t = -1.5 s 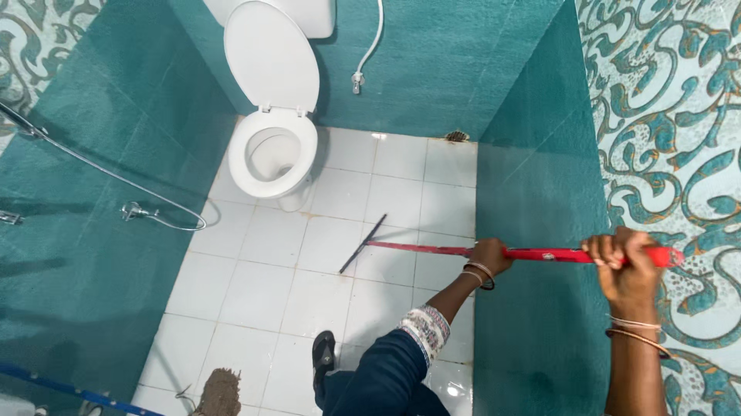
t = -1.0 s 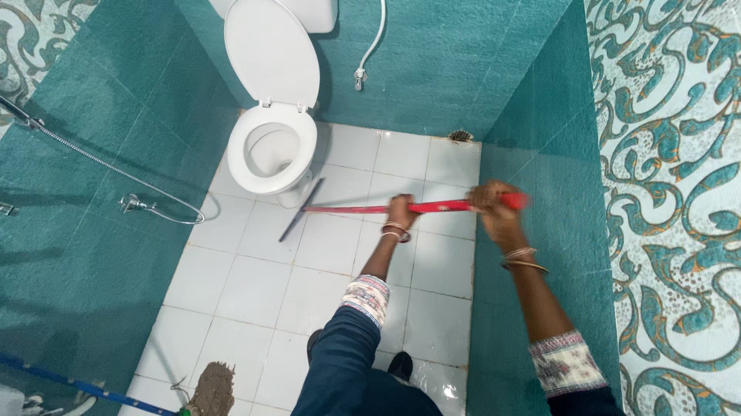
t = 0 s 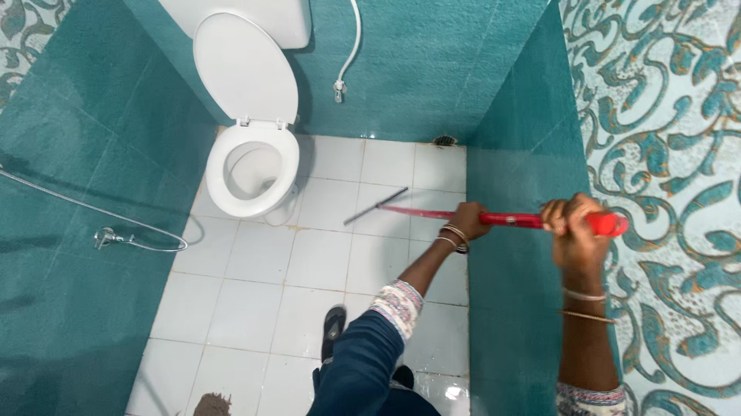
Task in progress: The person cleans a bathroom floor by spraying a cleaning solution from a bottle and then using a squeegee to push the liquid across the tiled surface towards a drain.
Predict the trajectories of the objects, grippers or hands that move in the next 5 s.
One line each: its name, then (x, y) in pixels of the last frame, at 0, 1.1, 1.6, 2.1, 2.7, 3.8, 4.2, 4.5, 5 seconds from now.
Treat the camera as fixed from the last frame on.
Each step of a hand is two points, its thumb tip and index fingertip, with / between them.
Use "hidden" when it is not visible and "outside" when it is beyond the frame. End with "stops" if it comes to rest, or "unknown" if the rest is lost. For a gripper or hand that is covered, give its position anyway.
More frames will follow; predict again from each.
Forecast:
red-handled floor squeegee: (449, 215) (321, 198) (372, 221) (345, 172) (345, 170) (298, 248) (304, 249) (297, 246) (250, 333)
left hand: (491, 221)/(484, 222) (350, 233)/(342, 224) (403, 248)/(398, 247) (364, 202)/(364, 202) (372, 212)/(357, 203) (313, 282)/(310, 275) (304, 284)/(306, 278) (317, 295)/(306, 284) (239, 313)/(260, 316)
right hand: (578, 210)/(571, 227) (327, 249)/(335, 254) (400, 277)/(410, 288) (343, 218)/(351, 225) (338, 201)/(344, 212) (204, 306)/(228, 311) (256, 282)/(252, 295) (261, 272)/(259, 287) (195, 243)/(198, 276)

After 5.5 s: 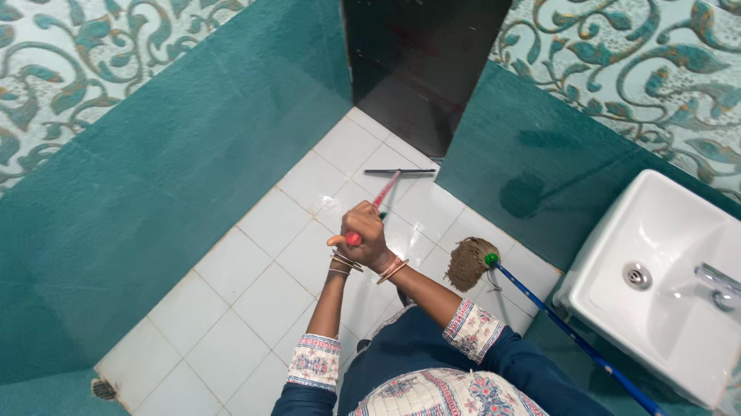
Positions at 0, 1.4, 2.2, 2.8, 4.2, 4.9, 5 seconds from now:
red-handled floor squeegee: (379, 201) (369, 247) (242, 292) (323, 192) (281, 146) (218, 189) (189, 205)
left hand: (361, 222)/(365, 220) (339, 259)/(338, 275) (93, 343)/(85, 375) (272, 205)/(273, 218) (200, 144)/(211, 160) (44, 197)/(58, 217) (3, 217)/(14, 235)
right hand: (321, 246)/(350, 234) (379, 247)/(375, 240) (218, 315)/(221, 313) (333, 198)/(334, 195) (299, 157)/(299, 157) (202, 220)/(205, 219) (171, 238)/(175, 235)

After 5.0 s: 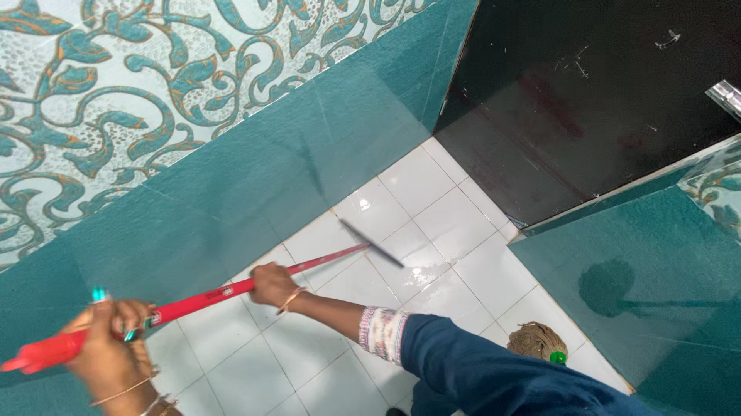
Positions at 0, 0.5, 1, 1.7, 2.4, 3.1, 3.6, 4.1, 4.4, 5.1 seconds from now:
red-handled floor squeegee: (289, 270) (360, 225) (399, 181) (336, 220) (237, 307) (326, 282) (205, 361) (336, 328) (369, 315) (219, 383)
left hand: (123, 298)/(131, 322) (291, 234)/(292, 251) (341, 197)/(340, 210) (250, 237)/(252, 253) (74, 359)/(88, 387) (266, 281)/(276, 297) (63, 389)/(86, 413) (239, 331)/(259, 348) (303, 312)/(311, 333) outside
right hand: (257, 289)/(261, 284) (365, 220)/(365, 217) (378, 183)/(383, 181) (311, 235)/(319, 224) (203, 332)/(216, 320) (327, 284)/(335, 276) (205, 359)/(222, 347) (335, 328)/(350, 315) (367, 318)/(377, 310) (218, 377)/(235, 361)

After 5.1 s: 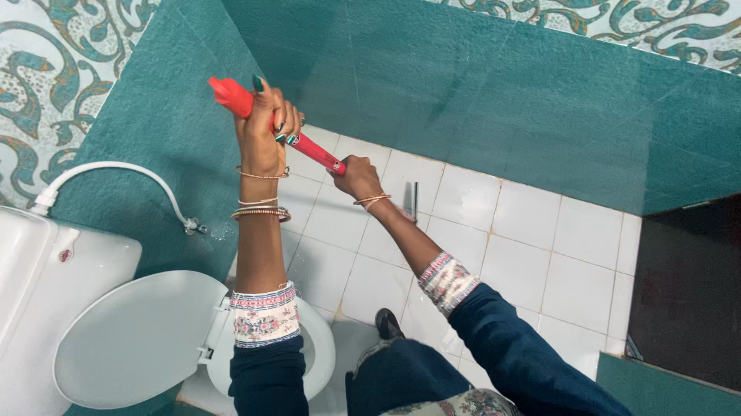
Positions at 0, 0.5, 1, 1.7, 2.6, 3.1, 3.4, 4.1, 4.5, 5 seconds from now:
red-handled floor squeegee: (338, 166) (481, 202) (421, 132) (333, 77) (510, 212) (637, 263) (680, 267) (685, 264) (605, 255) (588, 255)
left hand: (259, 80)/(271, 120) (453, 174)/(452, 181) (390, 73)/(388, 93) (360, 28)/(360, 51) (614, 231)/(606, 231) outside outside outside (734, 269)/(715, 248) (700, 275)/(656, 262)
right hand: (328, 171)/(342, 174) (470, 205)/(485, 207) (416, 136)/(423, 140) (345, 115)/(345, 104) (536, 220)/(517, 213) (647, 278)/(654, 272) (702, 274)/(664, 267) (686, 264)/(689, 273) (597, 257)/(605, 259) (609, 260)/(612, 268)

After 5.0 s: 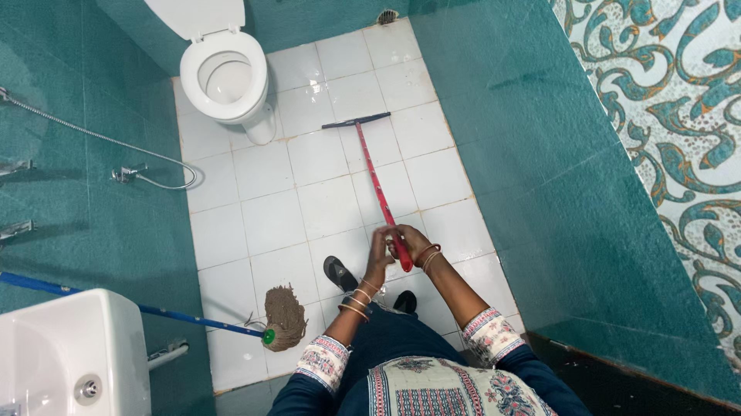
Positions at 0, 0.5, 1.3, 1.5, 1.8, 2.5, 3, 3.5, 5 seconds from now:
red-handled floor squeegee: (376, 187) (405, 206) (400, 177) (394, 156) (387, 159) (341, 121) (301, 122) (302, 52) (395, 86)
left hand: (399, 256)/(395, 229) (445, 268)/(450, 279) (421, 222)/(424, 236) (408, 190)/(415, 200) (395, 209)/(404, 214) (353, 162)/(355, 163) (310, 170)/(316, 172) (296, 93)/(301, 96) (404, 130)/(414, 137)
right hand: (392, 225)/(388, 234) (437, 285)/(432, 278) (418, 234)/(413, 230) (402, 198)/(397, 196) (393, 214)/(389, 211) (351, 170)/(349, 160) (309, 176)/(307, 166) (291, 93)/(288, 91) (406, 132)/(403, 132)

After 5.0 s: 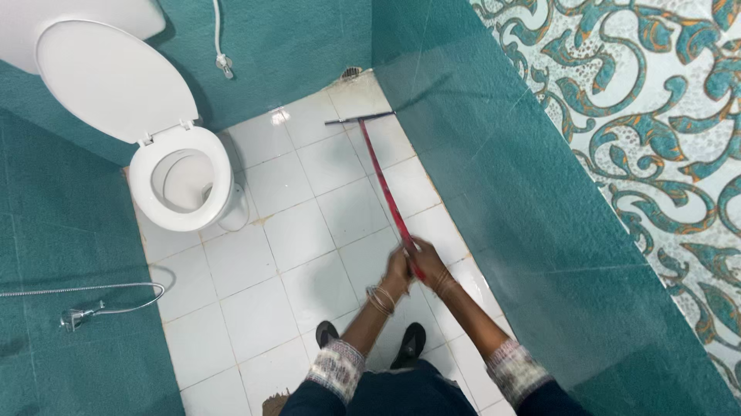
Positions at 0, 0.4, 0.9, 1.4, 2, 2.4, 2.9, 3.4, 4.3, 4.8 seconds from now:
red-handled floor squeegee: (387, 193) (412, 209) (385, 170) (367, 134) (361, 116) (361, 106) (372, 128) (394, 200) (363, 130) (363, 110)
left hand: (404, 239)/(415, 244) (436, 256)/(443, 264) (405, 223)/(413, 226) (384, 174)/(395, 179) (377, 147)/(384, 147) (371, 134)/(382, 131) (398, 167)/(409, 175) (441, 272)/(443, 273) (389, 175)/(382, 170) (387, 139)/(382, 133)
right hand: (407, 245)/(402, 241) (443, 264)/(436, 253) (402, 216)/(398, 209) (386, 176)/(383, 166) (378, 147)/(375, 151) (379, 130)/(380, 139) (401, 170)/(397, 172) (439, 277)/(434, 260) (387, 163)/(378, 157) (388, 128)/(378, 128)

